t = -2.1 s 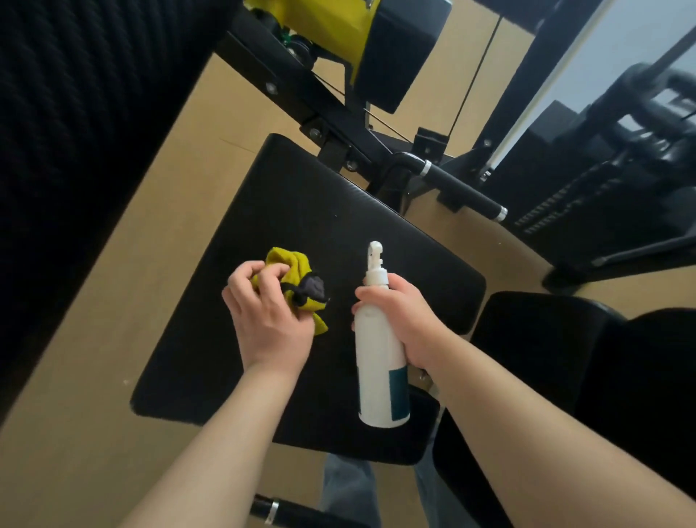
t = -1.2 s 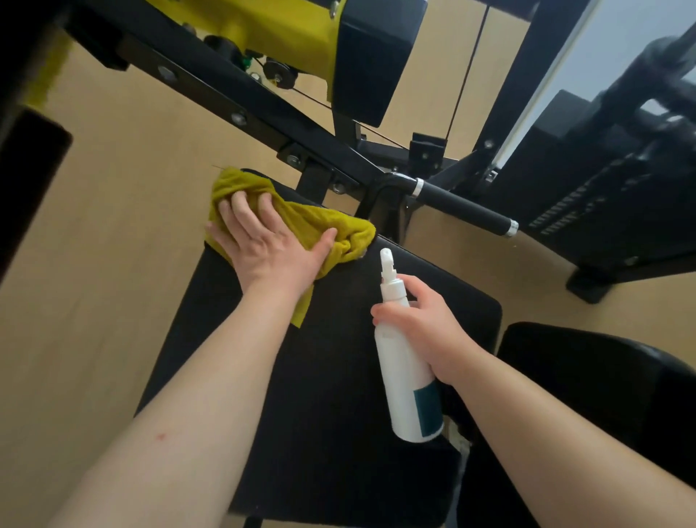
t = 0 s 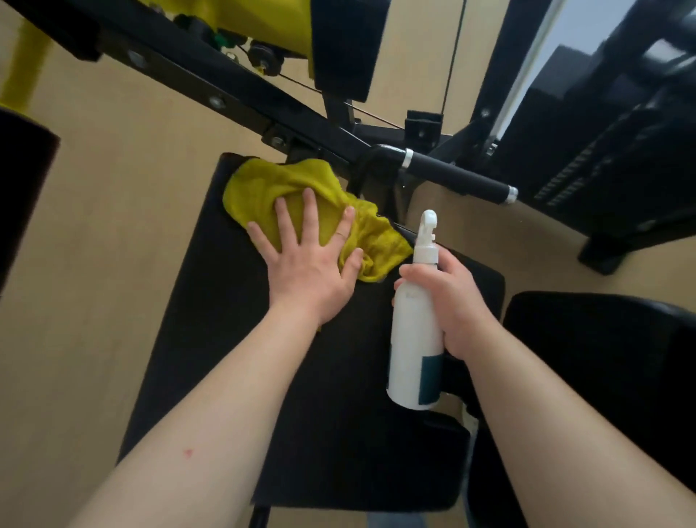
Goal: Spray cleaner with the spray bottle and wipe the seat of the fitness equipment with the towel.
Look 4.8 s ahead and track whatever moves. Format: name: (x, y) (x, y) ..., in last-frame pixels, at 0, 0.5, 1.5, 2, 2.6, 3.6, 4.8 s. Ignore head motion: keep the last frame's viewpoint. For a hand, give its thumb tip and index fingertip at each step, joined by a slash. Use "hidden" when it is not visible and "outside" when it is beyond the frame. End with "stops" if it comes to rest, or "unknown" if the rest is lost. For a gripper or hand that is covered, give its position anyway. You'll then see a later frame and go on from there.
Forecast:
yellow towel: (313, 216) (416, 264) (448, 304) (443, 315) (439, 290) (473, 276) (294, 320)
white spray bottle with teal label: (418, 321) (432, 407) (436, 444) (440, 437) (438, 419) (436, 408) (413, 424)
left hand: (362, 243)/(346, 197) (455, 300)/(468, 263) (476, 340)/(499, 304) (458, 389)/(482, 336) (455, 277)/(458, 239) (511, 291)/(496, 273) (334, 346)/(297, 331)
right hand: (399, 272)/(404, 251) (439, 341)/(466, 326) (442, 377)/(470, 347) (450, 375)/(477, 346) (448, 359)/(469, 336) (465, 345)/(470, 333) (413, 354)/(426, 336)

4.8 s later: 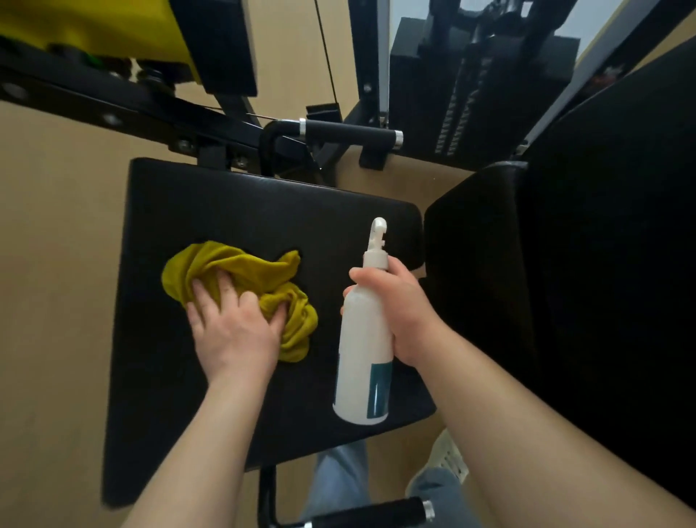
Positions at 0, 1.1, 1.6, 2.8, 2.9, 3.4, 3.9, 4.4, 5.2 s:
yellow towel: (244, 292) (337, 211) (369, 211) (392, 204) (382, 220) (178, 214) (173, 178) (280, 249) (223, 385)
white spray bottle with teal label: (367, 331) (380, 306) (385, 289) (392, 278) (392, 281) (348, 289) (342, 275) (360, 295) (273, 340)
left hand: (286, 301)/(251, 304) (363, 226)/(344, 216) (386, 232)/(375, 217) (397, 224)/(407, 196) (396, 245)/(410, 223) (215, 193)/(181, 203) (191, 145)/(159, 157) (306, 239)/(284, 245) (160, 372)/(178, 384)
right hand: (347, 270)/(357, 258) (388, 241)/(389, 243) (387, 225)/(387, 224) (391, 213)/(397, 204) (387, 216)/(392, 205) (314, 232)/(323, 206) (317, 217)/(321, 203) (317, 236)/(320, 217) (191, 338)/(203, 325)

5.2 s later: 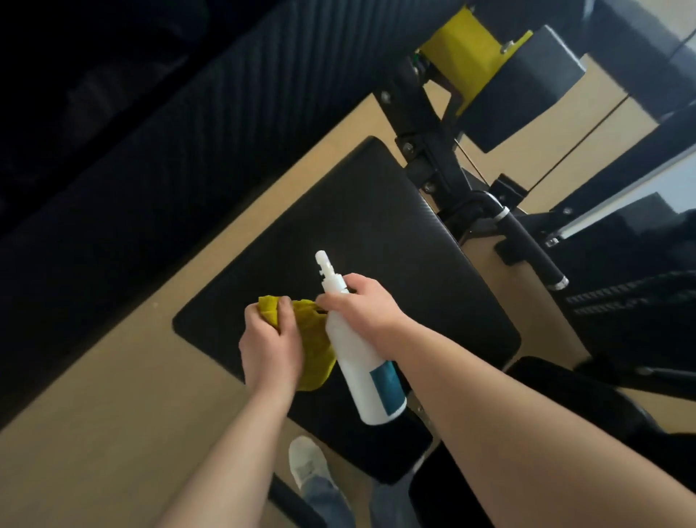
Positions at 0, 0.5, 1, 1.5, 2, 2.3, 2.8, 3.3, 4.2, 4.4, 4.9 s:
yellow towel: (302, 337) (270, 377) (220, 418) (215, 410) (221, 415) (240, 412) (268, 371) (284, 328) (281, 313) (283, 308) (392, 204)
white spray bottle with teal label: (359, 346) (334, 409) (265, 435) (300, 380) (305, 450) (351, 436) (362, 433) (362, 400) (363, 349) (364, 354) (415, 322)
left hand: (280, 295)/(278, 308) (244, 336)/(241, 342) (193, 375)/(201, 388) (181, 369)/(191, 380) (190, 366)/(197, 375) (215, 364)/(220, 373) (258, 341)/(212, 323) (321, 329)/(267, 290) (311, 326)/(291, 276) (323, 316)/(292, 265) (429, 228)/(425, 171)
right hand: (317, 296)/(326, 291) (285, 359)/(292, 341) (206, 396)/(225, 387) (274, 320)/(285, 317) (254, 399)/(269, 390) (321, 369)/(332, 365) (331, 369)/(337, 358) (335, 342)/(341, 325) (342, 297)/(346, 281) (343, 301)/(348, 284) (406, 269)/(411, 255)

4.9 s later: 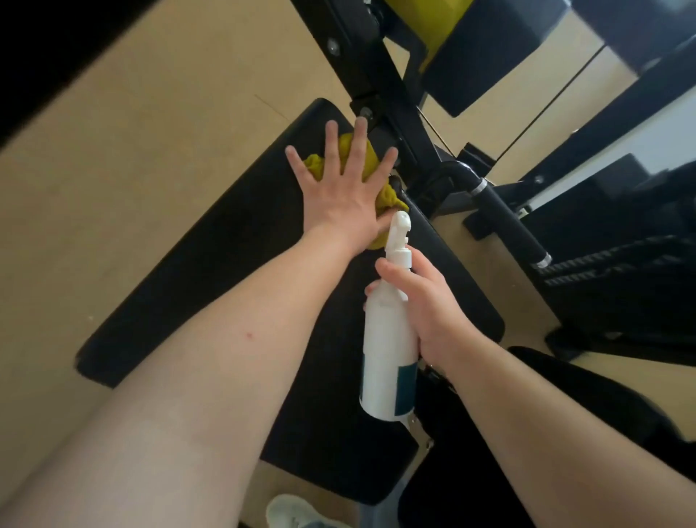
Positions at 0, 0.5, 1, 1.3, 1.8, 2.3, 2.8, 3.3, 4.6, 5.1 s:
yellow towel: (352, 183) (215, 290) (166, 345) (230, 223) (320, 123) (238, 225) (130, 354) (246, 312) (264, 438) (229, 345)
white spray bottle with teal label: (390, 327) (295, 407) (259, 441) (316, 366) (382, 322) (313, 344) (202, 523) (305, 498) outside (323, 507)
left hand: (398, 209)/(389, 139) (240, 310)/(216, 290) (193, 349)/(136, 329) (265, 227)/(202, 201) (346, 119)/(300, 101) (252, 220)/(205, 195) (159, 369)/(105, 333) (288, 339)/(273, 281) (285, 487)/(312, 454) (260, 374)/(248, 318)
right hand: (374, 264)/(379, 244) (260, 345)/(266, 318) (227, 383)/(243, 336) (292, 307)/(306, 268) (363, 261)/(370, 233) (289, 283)/(294, 251) (164, 455)/(186, 401) (285, 416)/(307, 378) (312, 466)/(325, 448) (347, 419)/(348, 405)

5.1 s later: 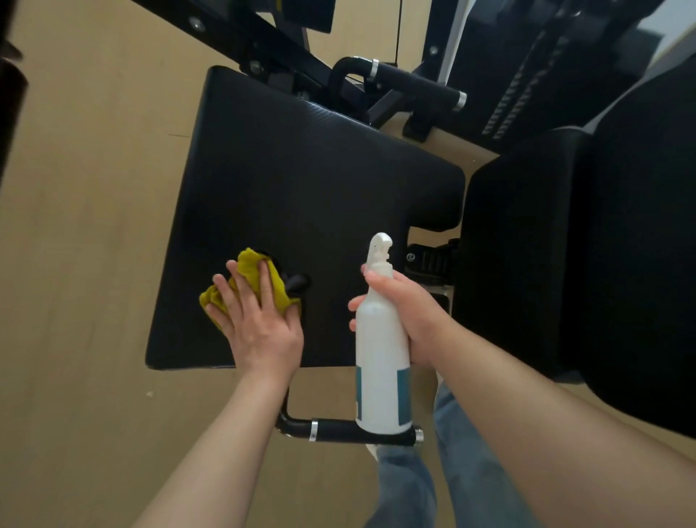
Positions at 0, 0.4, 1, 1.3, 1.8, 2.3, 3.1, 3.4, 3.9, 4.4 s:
yellow towel: (252, 290) (240, 291) (262, 294) (297, 269) (354, 169) (373, 292) (354, 167) (317, 235) (297, 340) (380, 299)
white spray bottle with teal label: (382, 344) (364, 381) (392, 383) (396, 332) (398, 314) (417, 354) (409, 329) (411, 359) (419, 446) (453, 453)
left hand: (290, 301)/(254, 261) (259, 296)/(234, 261) (303, 313)/(289, 272) (346, 294)/(334, 248) (398, 191)/(396, 151) (405, 344)/(423, 296) (391, 189)/(394, 149) (353, 261)/(339, 214) (335, 367)/(331, 323) (415, 325)/(413, 286)
right hand: (362, 274)/(361, 272) (326, 316)/(328, 322) (379, 312)/(380, 314) (401, 265)/(398, 265) (404, 252)/(406, 247) (424, 287)/(420, 276) (400, 267)/(403, 256) (393, 295)/(399, 278) (398, 368)/(403, 364) (444, 381)/(447, 371)

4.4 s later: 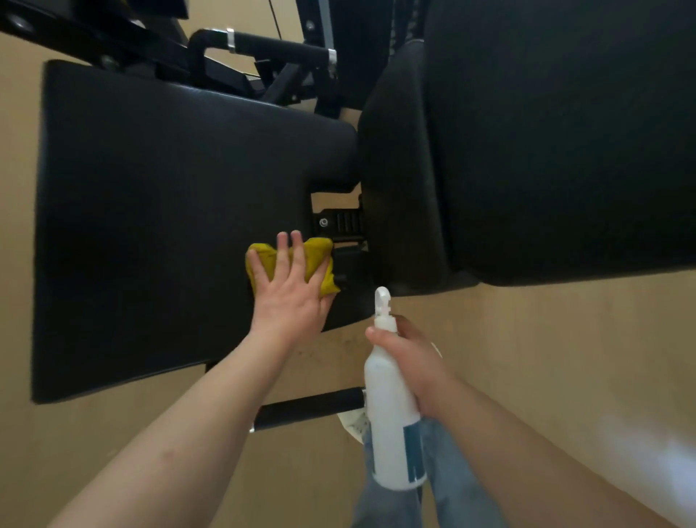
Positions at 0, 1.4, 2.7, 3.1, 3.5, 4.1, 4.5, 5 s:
yellow towel: (291, 268) (283, 303) (155, 234) (264, 312) (110, 310) (260, 288) (255, 361) (170, 457)
white spray bottle with teal label: (390, 397) (363, 397) (300, 383) (301, 386) (236, 434) (320, 410) (372, 506) outside
left hand: (333, 284)/(325, 248) (313, 333)/(309, 283) (200, 247)/(166, 202) (297, 334)/(282, 285) (149, 315)/(113, 269) (291, 313)/(277, 260) (255, 392)/(272, 348) (162, 478)/(168, 428)
right hand: (365, 329)/(371, 320) (326, 326)/(334, 303) (250, 321)/(256, 295) (254, 322)/(249, 308) (180, 376)/(178, 356) (265, 346)/(267, 325) (293, 434)/(298, 413) outside/(267, 494)

